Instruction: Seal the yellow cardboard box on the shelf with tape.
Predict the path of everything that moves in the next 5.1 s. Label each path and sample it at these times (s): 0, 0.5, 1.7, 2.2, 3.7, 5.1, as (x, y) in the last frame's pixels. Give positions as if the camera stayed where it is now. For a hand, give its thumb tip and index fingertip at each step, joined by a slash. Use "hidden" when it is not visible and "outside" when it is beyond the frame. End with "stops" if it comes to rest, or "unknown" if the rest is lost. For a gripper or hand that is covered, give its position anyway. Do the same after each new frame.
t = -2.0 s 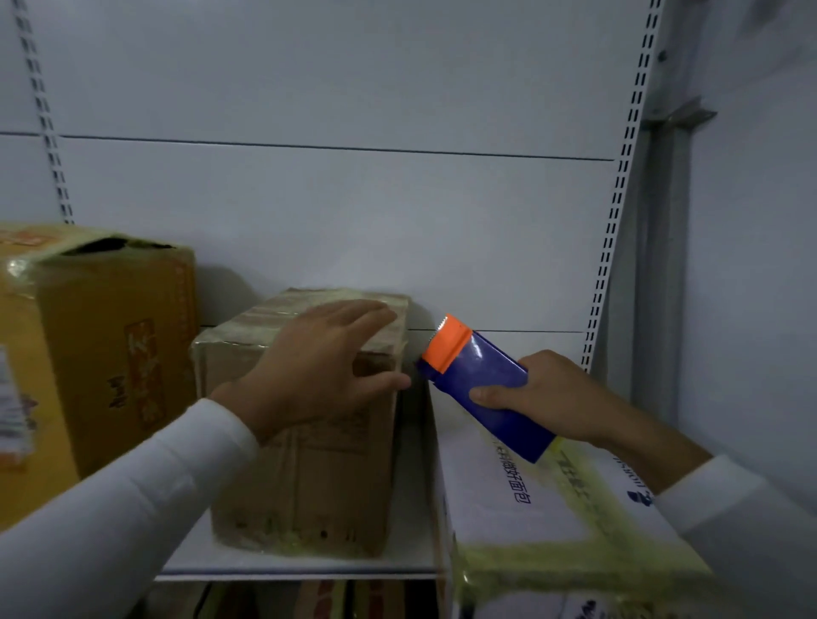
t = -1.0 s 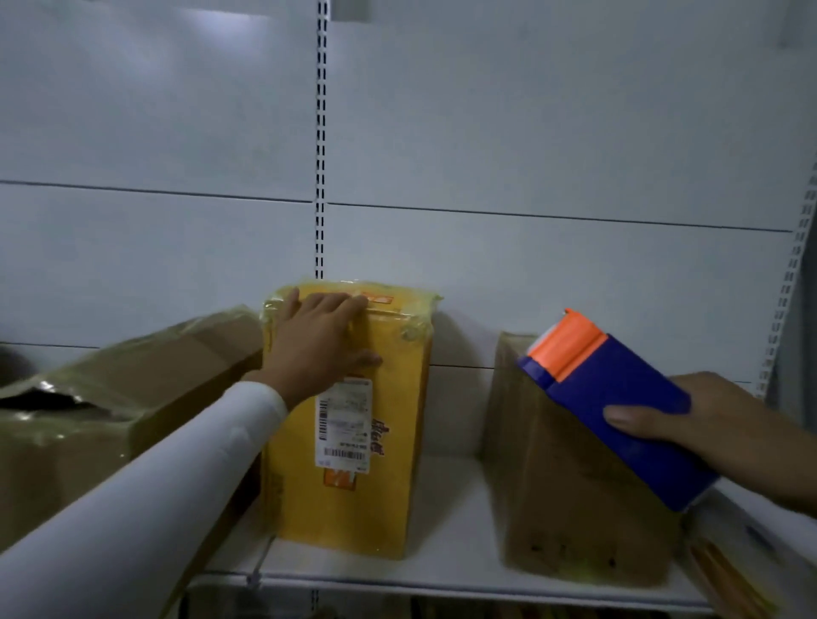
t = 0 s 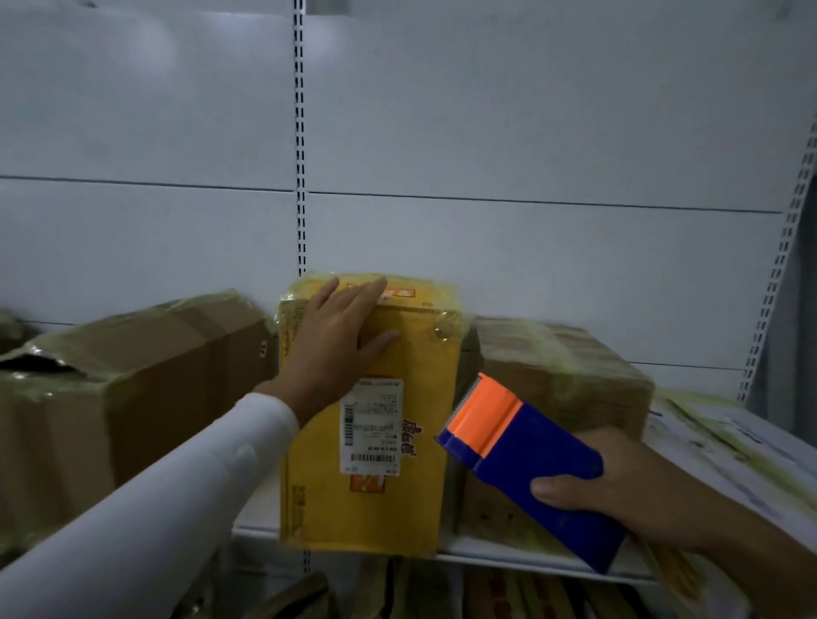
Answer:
blue and orange tape dispenser: (534, 467) (459, 562) (463, 463) (507, 265) (481, 266) (473, 281)
yellow cardboard box: (370, 415) (384, 398) (384, 398) (384, 398) (384, 398) (372, 377)
left hand: (394, 328)/(383, 278) (354, 510)/(359, 472) (238, 391)/(254, 407) (289, 227)/(295, 240) (299, 279)/(298, 303) (364, 282)/(360, 276)
right hand: (522, 468)/(555, 494) (462, 602)/(470, 581) (463, 489)/(486, 481) (512, 275)/(517, 287) (471, 270)/(490, 283) (477, 280)/(481, 302)

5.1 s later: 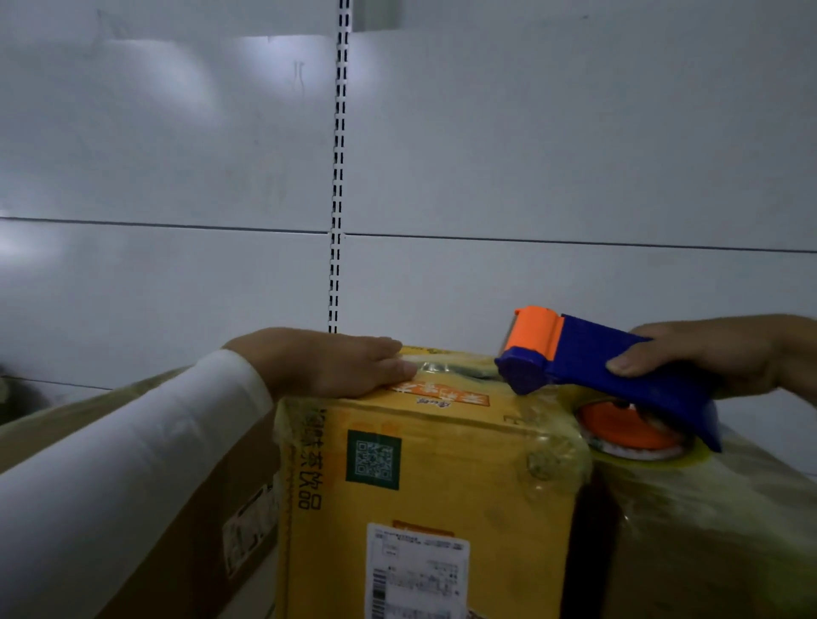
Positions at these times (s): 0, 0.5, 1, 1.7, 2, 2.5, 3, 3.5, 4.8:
blue and orange tape dispenser: (609, 376) (659, 397) (709, 418) (753, 432) (723, 432) (668, 415) (682, 425) (768, 516) outside
yellow cardboard box: (431, 517) (423, 516) (427, 521) (400, 516) (400, 506) (390, 509) (403, 538) (409, 554) (445, 557)
left hand: (420, 363)/(411, 348) (418, 365)/(409, 349) (505, 354)/(511, 326) (546, 395)/(530, 384) (551, 403)/(520, 401) (527, 400)/(522, 373) (496, 409)/(507, 374) (426, 403)/(474, 381) (499, 425)/(493, 354)

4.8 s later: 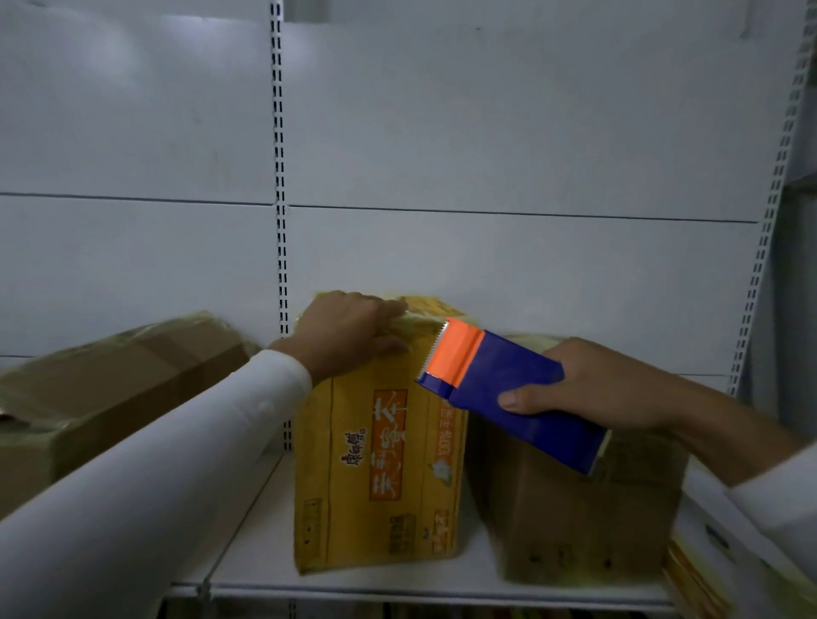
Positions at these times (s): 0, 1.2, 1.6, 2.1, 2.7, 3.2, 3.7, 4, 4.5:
blue and orange tape dispenser: (513, 392) (427, 414) (501, 321) (478, 307) (488, 315) (501, 307) (459, 304) (496, 310) (488, 322)
yellow cardboard box: (380, 437) (387, 424) (387, 424) (387, 424) (387, 424) (405, 416) (357, 422) (338, 429) (343, 421)
left hand: (410, 337)/(408, 292) (337, 364)/(341, 380) (275, 310)/(283, 320) (288, 310)/(295, 321) (327, 313)/(331, 301) (363, 323)/(360, 302) (304, 319)/(311, 307) (279, 316)/(296, 305) (340, 314)/(338, 275)
right hand: (495, 394)/(511, 401) (427, 433)/(439, 427) (496, 336)/(508, 344) (474, 317)/(488, 324) (476, 324)/(497, 328) (490, 315)/(504, 320) (460, 310)/(473, 321) (492, 321)/(499, 336) (488, 329)/(497, 341)

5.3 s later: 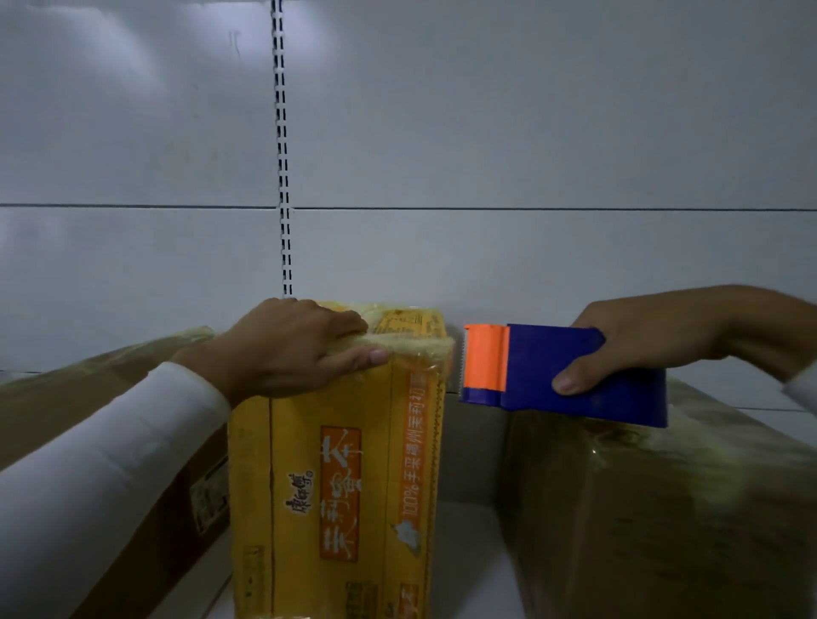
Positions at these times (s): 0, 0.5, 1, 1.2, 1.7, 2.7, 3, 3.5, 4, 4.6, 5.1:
blue and orange tape dispenser: (563, 373) (570, 378) (567, 375) (566, 366) (585, 358) (635, 388) (642, 401) (613, 418) (554, 427) (437, 470) (499, 377)
yellow cardboard box: (340, 472) (339, 466) (341, 464) (339, 469) (343, 473) (344, 486) (367, 482) (394, 475) (384, 467) stops
left hand: (379, 354)/(372, 325) (436, 352)/(431, 339) (435, 348)/(429, 347) (429, 347)/(428, 344) (470, 339)/(431, 345) (358, 344)/(356, 318) (422, 381)/(406, 345) (323, 363)/(331, 333) (306, 369)/(290, 301) (326, 429)/(345, 429) (227, 331)/(236, 337)
right hand: (559, 387)/(569, 395) (568, 397)/(579, 403) (531, 382)/(568, 387) (528, 375)/(572, 355) (560, 361)/(608, 368) (613, 404)/(668, 414) (637, 421)/(678, 430) (609, 433)/(651, 446) (567, 458)/(589, 446) (435, 496)/(457, 477) (488, 400)/(513, 398)

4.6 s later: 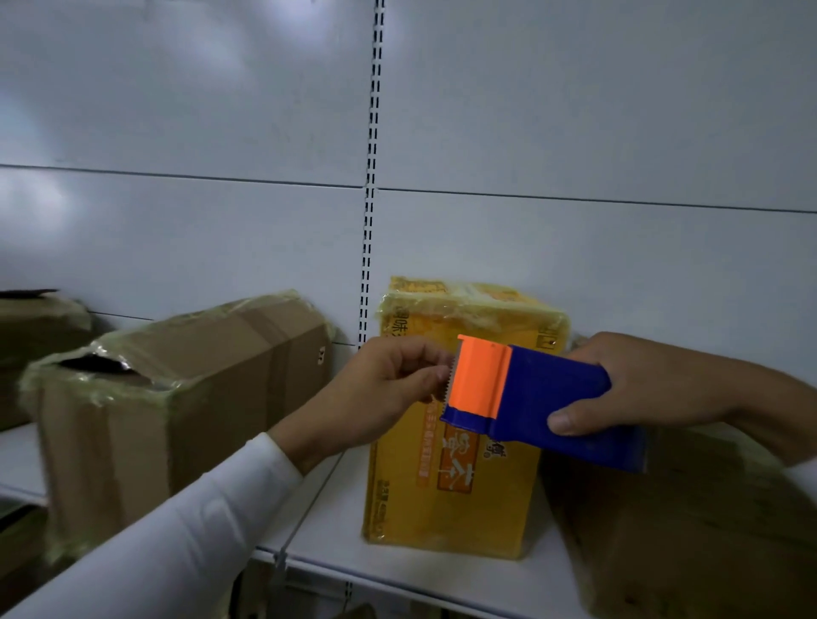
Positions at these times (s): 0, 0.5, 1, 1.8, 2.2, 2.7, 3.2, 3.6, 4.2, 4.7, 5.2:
blue and orange tape dispenser: (543, 401) (598, 334) (596, 302) (590, 309) (592, 307) (599, 318) (714, 331) (674, 340) (707, 344) (640, 343) (667, 340)
yellow cardboard box: (460, 419) (460, 419) (460, 419) (460, 419) (463, 411) (458, 410) (468, 410) (484, 401) (459, 400) (458, 402) (463, 407)
left hand: (446, 366)/(456, 370) (358, 286)/(364, 292) (365, 290)/(370, 299) (407, 300)/(411, 287) (459, 317)/(454, 270) (451, 312)/(445, 294) (460, 327)/(459, 290) (550, 312)/(526, 261) (546, 321)/(522, 304) (547, 316)/(520, 307) (573, 310)/(535, 300)
right hand: (546, 415)/(554, 410) (596, 346)/(601, 355) (584, 317)/(594, 325) (575, 319)/(596, 327) (576, 312)/(595, 324) (592, 332)/(610, 339) (699, 342)/(702, 358) (669, 346)/(667, 358) (701, 355)/(705, 371) (601, 346)/(649, 344) (637, 342)/(694, 346)

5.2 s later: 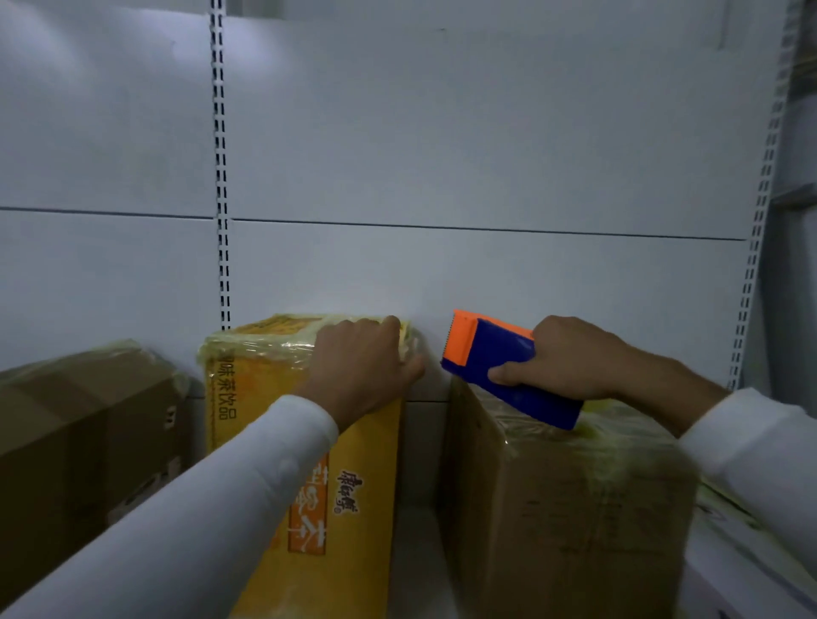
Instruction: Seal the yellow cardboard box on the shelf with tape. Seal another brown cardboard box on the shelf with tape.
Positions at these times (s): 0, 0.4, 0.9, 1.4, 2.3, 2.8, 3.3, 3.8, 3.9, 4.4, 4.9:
blue and orange tape dispenser: (513, 368) (508, 370) (521, 371) (452, 399) (21, 562) outside outside outside outside outside outside
yellow cardboard box: (306, 472) (320, 477) (320, 473) (319, 476) (358, 458) stops
brown cardboard box with white label: (83, 453) (83, 453) (83, 453) (83, 453) outside outside outside outside outside outside outside
left hand: (426, 344)/(390, 336) (433, 371)/(429, 327) (361, 374)/(333, 328) (322, 408)/(313, 341) outside outside outside outside outside outside outside
right hand: (486, 372)/(537, 371) (485, 371)/(524, 377) (501, 372)/(550, 387) (425, 400)/(492, 421) outside/(62, 591) outside outside outside outside outside outside

